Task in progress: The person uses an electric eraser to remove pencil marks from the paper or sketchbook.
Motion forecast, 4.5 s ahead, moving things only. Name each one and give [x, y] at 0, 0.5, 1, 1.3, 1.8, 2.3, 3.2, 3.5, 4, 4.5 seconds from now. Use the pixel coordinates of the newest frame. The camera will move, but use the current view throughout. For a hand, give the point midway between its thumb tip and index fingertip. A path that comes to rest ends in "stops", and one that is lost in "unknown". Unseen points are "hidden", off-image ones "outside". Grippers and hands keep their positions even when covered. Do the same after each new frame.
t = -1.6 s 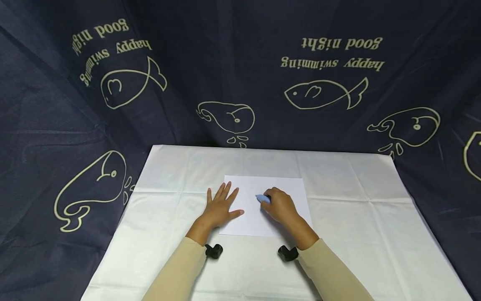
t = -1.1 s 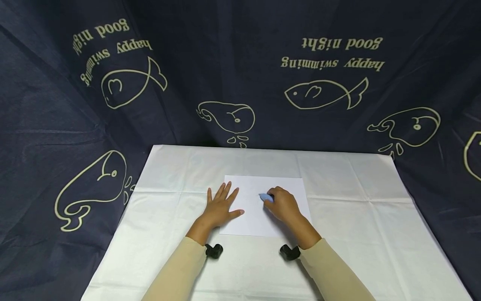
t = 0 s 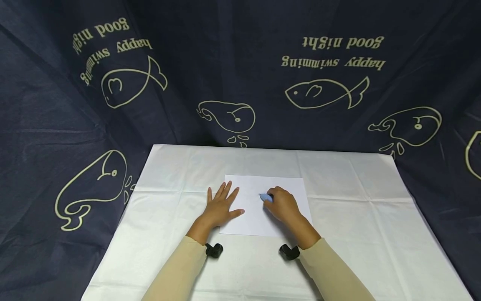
light blue electric eraser: [268, 198] [266, 199] [269, 198] [268, 198] [272, 196] [282, 192] [292, 196] [295, 197] [298, 204] [299, 204]
white sheet of paper: [265, 205] [265, 205] [265, 205] [265, 205] [262, 205] [259, 205] [253, 206] stops
right hand: [271, 200] [270, 201] [273, 199] [272, 199] [276, 196] [284, 191] [295, 194] [298, 196] [303, 199] [305, 196]

